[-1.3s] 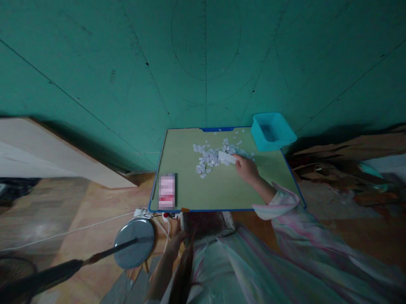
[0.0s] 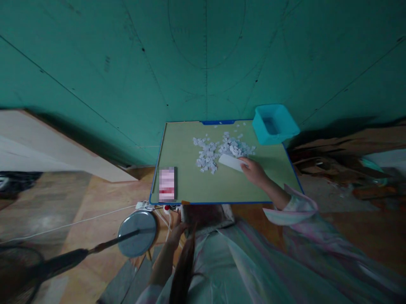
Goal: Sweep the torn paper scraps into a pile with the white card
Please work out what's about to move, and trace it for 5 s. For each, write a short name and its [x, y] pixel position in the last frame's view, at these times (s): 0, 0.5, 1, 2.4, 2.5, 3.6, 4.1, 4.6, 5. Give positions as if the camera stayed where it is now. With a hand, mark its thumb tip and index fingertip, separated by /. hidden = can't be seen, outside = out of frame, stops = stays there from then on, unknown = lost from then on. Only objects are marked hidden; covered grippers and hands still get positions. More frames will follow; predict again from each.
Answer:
white card: [231, 162] [230, 167] [231, 175] [226, 174] [225, 177] [216, 192] [214, 193] [234, 157] [235, 167]
right hand: [241, 165]/[235, 160] [240, 169]/[234, 164] [239, 174]/[233, 168] [235, 174]/[231, 168] [234, 176]/[229, 170] [224, 188]/[216, 182] [223, 189]/[215, 184] [242, 157]/[239, 151] [243, 166]/[238, 161]

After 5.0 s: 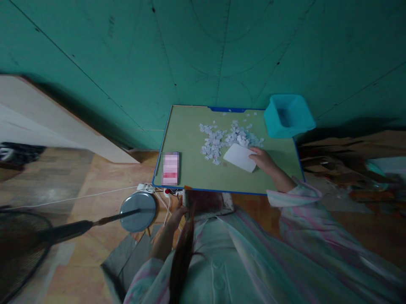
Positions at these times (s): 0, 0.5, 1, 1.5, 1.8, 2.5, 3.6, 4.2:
white card: [241, 158] [230, 176] [223, 180] [226, 169] [245, 160] [238, 156] [238, 168] [240, 166]
right hand: [249, 158]/[244, 153] [240, 173]/[233, 169] [233, 177]/[225, 172] [235, 169]/[230, 164] [253, 162]/[250, 156] [247, 158]/[245, 151] [248, 167]/[244, 163] [249, 167]/[246, 161]

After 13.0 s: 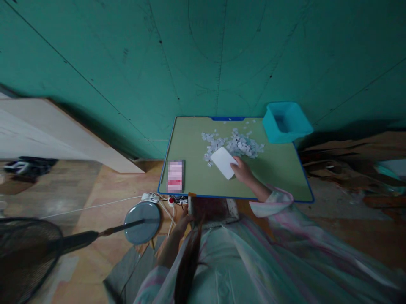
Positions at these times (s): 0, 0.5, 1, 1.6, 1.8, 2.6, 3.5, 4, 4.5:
white card: [224, 162] [229, 162] [229, 164] [231, 165] [231, 164] [227, 175] [221, 190] [237, 165] [213, 172]
right hand: [232, 164]/[229, 159] [237, 163]/[234, 157] [239, 165]/[235, 160] [239, 166]/[236, 160] [240, 165]/[237, 160] [236, 173]/[232, 166] [228, 184]/[221, 180] [245, 166]/[242, 160] [221, 173]/[217, 168]

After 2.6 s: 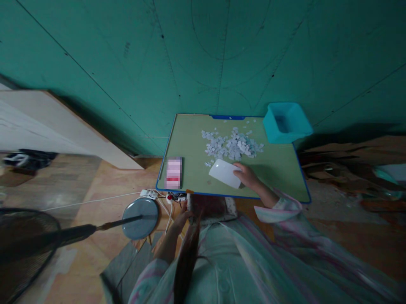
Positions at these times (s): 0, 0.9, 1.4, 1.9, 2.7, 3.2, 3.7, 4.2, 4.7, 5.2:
white card: [226, 173] [219, 188] [236, 164] [211, 170] [222, 160] [222, 159] [216, 172] [215, 179] [226, 155] [225, 157]
right hand: [234, 171]/[230, 165] [226, 183]/[220, 178] [243, 164]/[241, 158] [219, 172]/[216, 166] [230, 161]/[226, 155] [230, 158]/[225, 153] [224, 170]/[218, 165] [222, 177]/[216, 172] [234, 157]/[230, 152] [233, 158]/[229, 154]

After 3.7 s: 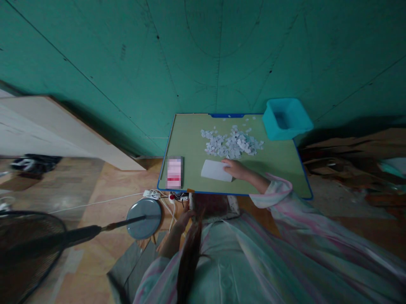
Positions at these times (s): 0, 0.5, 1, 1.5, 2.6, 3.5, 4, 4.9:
white card: [217, 171] [216, 178] [227, 153] [226, 156] [224, 171] [220, 178] [229, 168] [223, 167]
right hand: [225, 169]/[218, 163] [223, 175]/[216, 170] [234, 155]/[231, 150] [233, 156]/[229, 152] [232, 170]/[227, 165] [229, 176]/[223, 171] [238, 167]/[235, 162] [231, 166]/[227, 161]

